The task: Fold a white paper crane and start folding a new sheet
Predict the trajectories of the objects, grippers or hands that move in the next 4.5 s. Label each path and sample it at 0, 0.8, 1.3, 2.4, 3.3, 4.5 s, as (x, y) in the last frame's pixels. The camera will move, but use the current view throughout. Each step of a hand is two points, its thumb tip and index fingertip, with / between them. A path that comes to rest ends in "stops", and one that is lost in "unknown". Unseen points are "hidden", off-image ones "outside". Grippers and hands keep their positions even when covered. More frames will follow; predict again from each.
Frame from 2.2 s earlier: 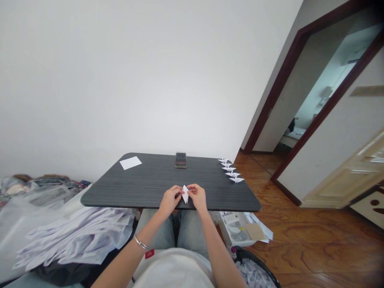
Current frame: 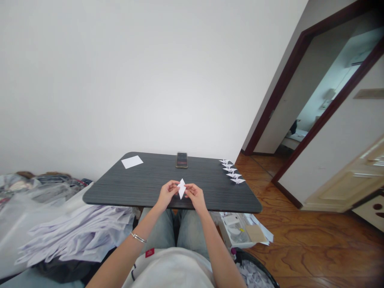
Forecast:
left hand: (180, 188)/(180, 184) (181, 189)/(183, 185) (183, 191)/(182, 191) (181, 189)/(178, 185) (182, 188)/(178, 194) (183, 190)/(181, 194)
right hand: (185, 191)/(184, 187) (187, 189)/(187, 188) (185, 190)/(185, 190) (185, 191)/(187, 185) (180, 194)/(182, 197) (185, 189)/(187, 194)

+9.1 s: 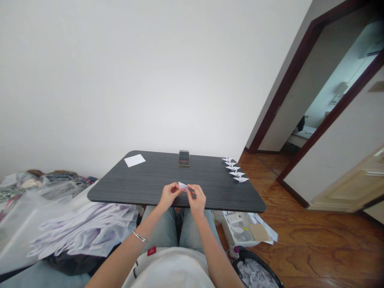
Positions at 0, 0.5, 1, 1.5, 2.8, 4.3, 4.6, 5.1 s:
right hand: (189, 190)/(186, 187) (189, 190)/(186, 187) (189, 190)/(186, 191) (187, 189)/(188, 190) (184, 191)/(184, 192) (190, 185)/(188, 187) (186, 188)/(186, 191) (195, 183)/(193, 187)

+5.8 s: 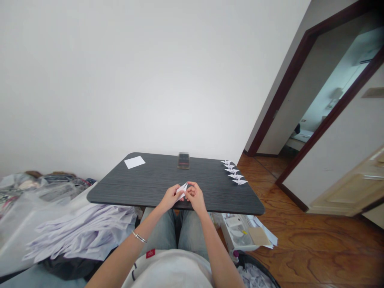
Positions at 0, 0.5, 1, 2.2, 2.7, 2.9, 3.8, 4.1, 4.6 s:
left hand: (184, 191)/(183, 193) (186, 192)/(184, 195) (188, 194)/(185, 198) (183, 190)/(181, 181) (183, 191)/(184, 189) (183, 191)/(184, 190) stops
right hand: (185, 192)/(187, 184) (187, 189)/(190, 183) (193, 186)/(197, 181) (188, 188)/(189, 188) (186, 191)/(186, 190) (186, 191)/(187, 191) (189, 191)/(186, 189) stops

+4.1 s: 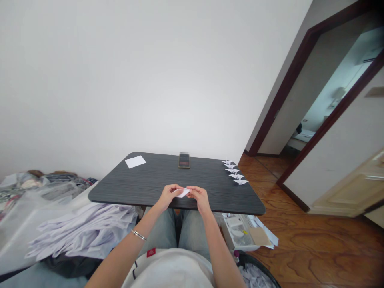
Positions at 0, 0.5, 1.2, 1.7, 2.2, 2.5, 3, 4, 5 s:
left hand: (183, 191)/(184, 190) (183, 192)/(184, 192) (187, 194)/(187, 195) (184, 187)/(183, 187) (189, 192)/(188, 193) (188, 191)/(189, 193) (191, 191)/(188, 195) (192, 193)/(188, 197) (192, 193)/(191, 193)
right hand: (190, 190)/(187, 188) (191, 191)/(188, 189) (190, 192)/(188, 196) (191, 190)/(190, 194) (191, 191)/(190, 195) (192, 192)/(190, 196) (192, 193)/(190, 196) (193, 192)/(190, 196) (195, 191)/(193, 197)

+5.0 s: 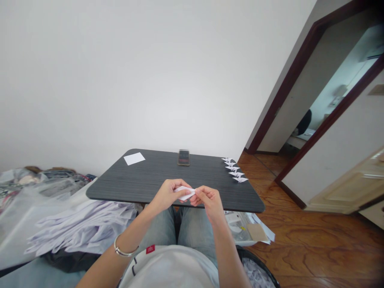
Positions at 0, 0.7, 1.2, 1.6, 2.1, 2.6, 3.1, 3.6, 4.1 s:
left hand: (192, 192)/(191, 191) (191, 192)/(191, 190) (191, 192)/(191, 190) (192, 192)/(192, 190) (191, 192)/(192, 192) (191, 192)/(191, 194) (189, 190)/(191, 186) (188, 189)/(190, 185) (187, 189)/(192, 183)

